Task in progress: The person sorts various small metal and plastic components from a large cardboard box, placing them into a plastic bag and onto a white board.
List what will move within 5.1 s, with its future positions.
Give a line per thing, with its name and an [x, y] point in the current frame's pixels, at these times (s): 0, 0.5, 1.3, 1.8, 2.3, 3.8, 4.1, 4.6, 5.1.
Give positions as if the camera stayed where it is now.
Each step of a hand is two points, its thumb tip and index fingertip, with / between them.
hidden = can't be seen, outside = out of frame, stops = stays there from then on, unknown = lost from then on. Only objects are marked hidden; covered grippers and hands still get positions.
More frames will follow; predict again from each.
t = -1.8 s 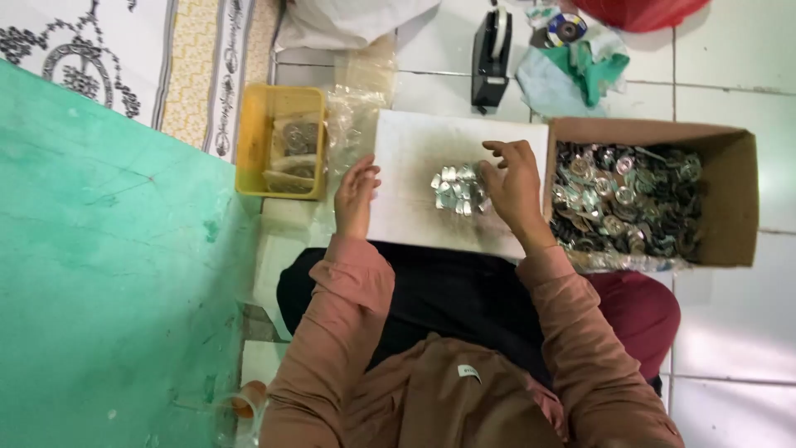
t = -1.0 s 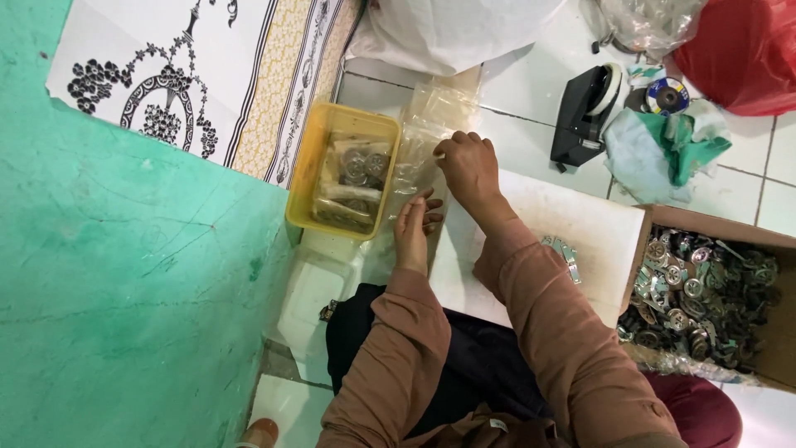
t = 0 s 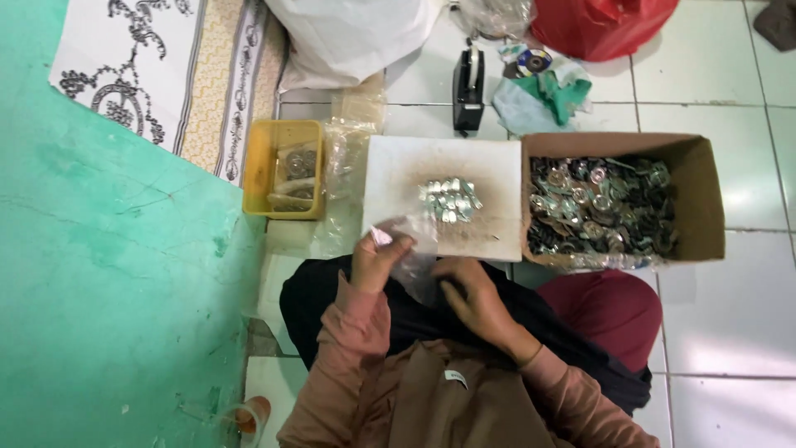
small clear plastic bag: [414, 255] [466, 297] [472, 307] [486, 309] [474, 316] [461, 299] [456, 285] [451, 277] [454, 270]
bunch of small flat metal pieces: [451, 199] [451, 199] [451, 199] [451, 199] [451, 199] [449, 202] [447, 202] [455, 199] [471, 206]
left hand: [415, 242]/[404, 224] [456, 264]/[459, 274] [462, 287]/[459, 283] [483, 290]/[491, 278] [474, 299]/[474, 307] [448, 286]/[458, 288] [443, 257]/[449, 264] [443, 237]/[447, 243] [462, 224]/[464, 233]
right hand: [442, 283]/[432, 272] [476, 275]/[481, 268] [490, 282]/[492, 275] [488, 288]/[492, 291] [482, 303]/[494, 296] [447, 217]/[448, 198] [455, 213]/[453, 204] [478, 202]/[477, 190] [473, 196]/[475, 179]

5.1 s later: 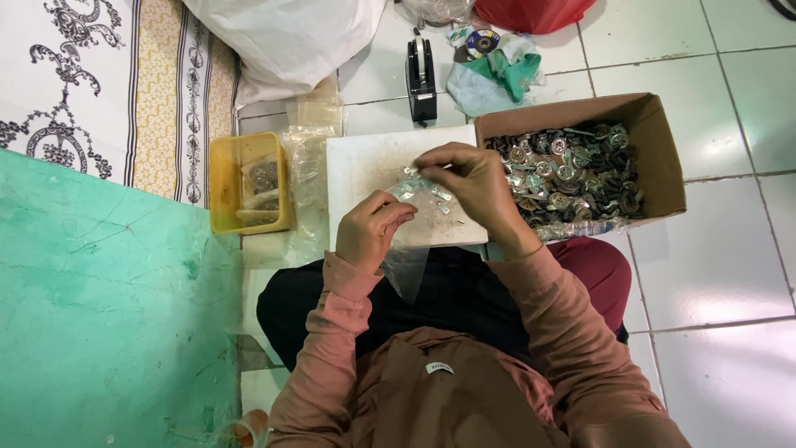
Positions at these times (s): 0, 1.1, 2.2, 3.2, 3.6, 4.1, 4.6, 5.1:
small clear plastic bag: [405, 246] [393, 240] [405, 228] [409, 224] [403, 222] stops
left hand: [409, 202]/[411, 210] [382, 213]/[386, 219] [392, 216]/[391, 220] [406, 215]/[411, 221] [398, 215]/[403, 221] [397, 220]/[401, 221] stops
right hand: [420, 175]/[418, 159] [426, 168]/[425, 146] [421, 198]/[418, 179] [412, 178]/[408, 164] [414, 177]/[398, 169] [426, 210]/[417, 175] [422, 203]/[415, 197] [437, 190]/[434, 178]

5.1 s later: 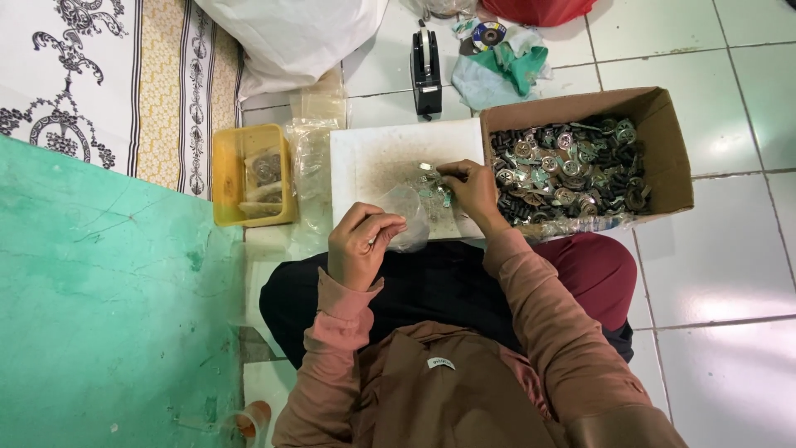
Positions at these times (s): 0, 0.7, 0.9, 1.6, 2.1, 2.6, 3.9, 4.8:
small clear plastic bag: [405, 217] [412, 214] [413, 228] [398, 193] [408, 204] [412, 208] [398, 208] [398, 207]
left hand: [402, 217]/[404, 218] [409, 209]/[413, 214] [404, 203]/[410, 213] [384, 196]/[388, 195] [387, 198]/[391, 197] [397, 202]/[397, 204] stops
right hand: [442, 182]/[439, 170] [415, 181]/[411, 165] [405, 198]/[393, 187] [414, 219]/[418, 165] [429, 196]/[421, 186] [442, 196]/[432, 194] [415, 172]/[410, 152] [426, 214]/[425, 182]

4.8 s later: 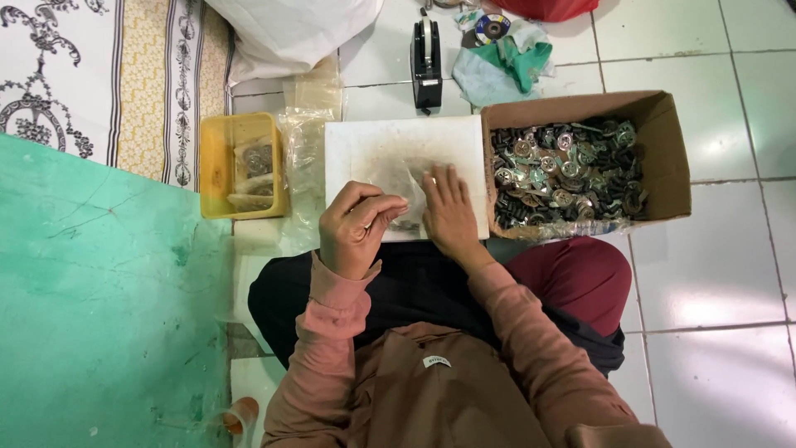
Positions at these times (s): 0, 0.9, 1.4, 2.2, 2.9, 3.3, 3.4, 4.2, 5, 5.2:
small clear plastic bag: [403, 199] [409, 200] [403, 200] [394, 199] [410, 200] [405, 201] [404, 201] [392, 191] [418, 200] [420, 202]
bunch of small flat metal pieces: hidden [443, 193] [443, 190] [397, 227] [408, 225] [404, 228] [405, 229] [389, 234] [386, 219] [391, 221]
left hand: [402, 198]/[407, 200] [400, 199]/[405, 202] [401, 201]/[404, 203] [395, 198]/[403, 206] [405, 198]/[410, 202] [402, 202]/[407, 207] [403, 202]/[409, 209] [352, 207]/[344, 192] [385, 234]/[358, 207] [390, 236]/[372, 205]
right hand: [426, 207]/[425, 175] [442, 199]/[437, 185] [445, 187]/[444, 173] [405, 179]/[394, 172] [454, 207]/[442, 213] [436, 182]/[438, 165] [417, 182]/[418, 169] [400, 201]/[400, 197] [473, 160]/[468, 154] [474, 158]/[469, 150]

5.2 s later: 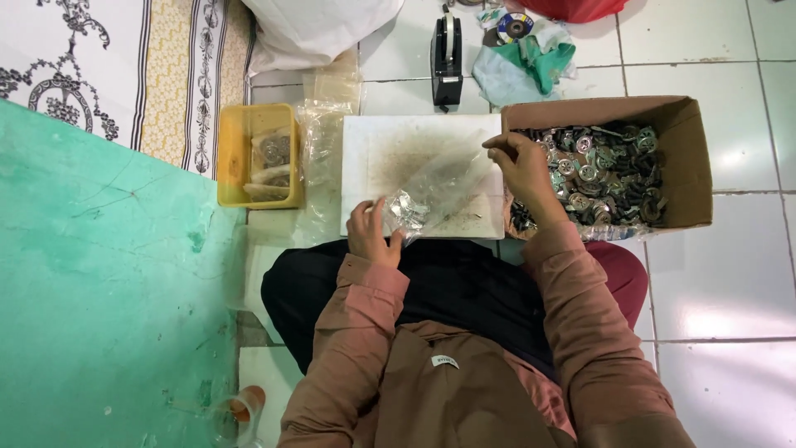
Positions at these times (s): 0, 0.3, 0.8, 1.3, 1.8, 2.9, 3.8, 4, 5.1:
small clear plastic bag: [433, 195] [428, 193] [434, 177] [441, 180] [454, 192] [459, 195] [452, 197] [452, 201] [450, 204]
bunch of small flat metal pieces: [402, 213] [419, 225] [430, 223] [438, 227] [459, 227] [456, 201] [452, 210] stops
left hand: [399, 228]/[384, 195] [433, 241]/[420, 212] [450, 252]/[434, 214] [442, 237]/[444, 204] [465, 207]/[463, 180] [462, 210]/[452, 173] [438, 196]/[441, 180] [440, 196]/[440, 181] [431, 188]/[433, 180]
right hand: [490, 155]/[486, 146] [492, 141]/[492, 121] [423, 237]/[412, 192] [430, 207]/[420, 171] [456, 153]/[458, 146] [460, 158]/[457, 150] [476, 159]/[455, 152] [450, 168]/[456, 152] [461, 177]/[459, 174]

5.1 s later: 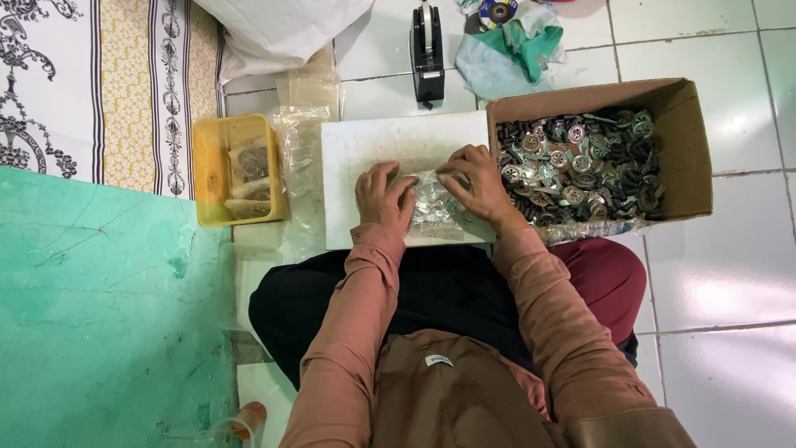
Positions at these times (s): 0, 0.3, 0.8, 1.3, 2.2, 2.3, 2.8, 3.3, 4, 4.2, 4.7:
piece of clear tape: hidden hidden hidden hidden hidden hidden [429, 63] [433, 93] [428, 93] [441, 149] [439, 190]
left hand: [413, 189]/[414, 180] [421, 193]/[407, 170] [423, 183]/[418, 174] [415, 195]/[421, 190] [428, 221]/[426, 194] [428, 221]/[426, 190] [426, 221]/[425, 187] [426, 221]/[426, 185] [432, 219]/[428, 190] stops
right hand: [441, 178]/[440, 173] [442, 189]/[446, 180] [451, 184]/[450, 170] [460, 194]/[449, 193] [453, 85]/[453, 77] [442, 79]/[446, 72] [432, 61]/[435, 73] [433, 92]/[455, 99] [433, 92]/[434, 96] [443, 146]/[445, 148] [440, 186]/[444, 188]

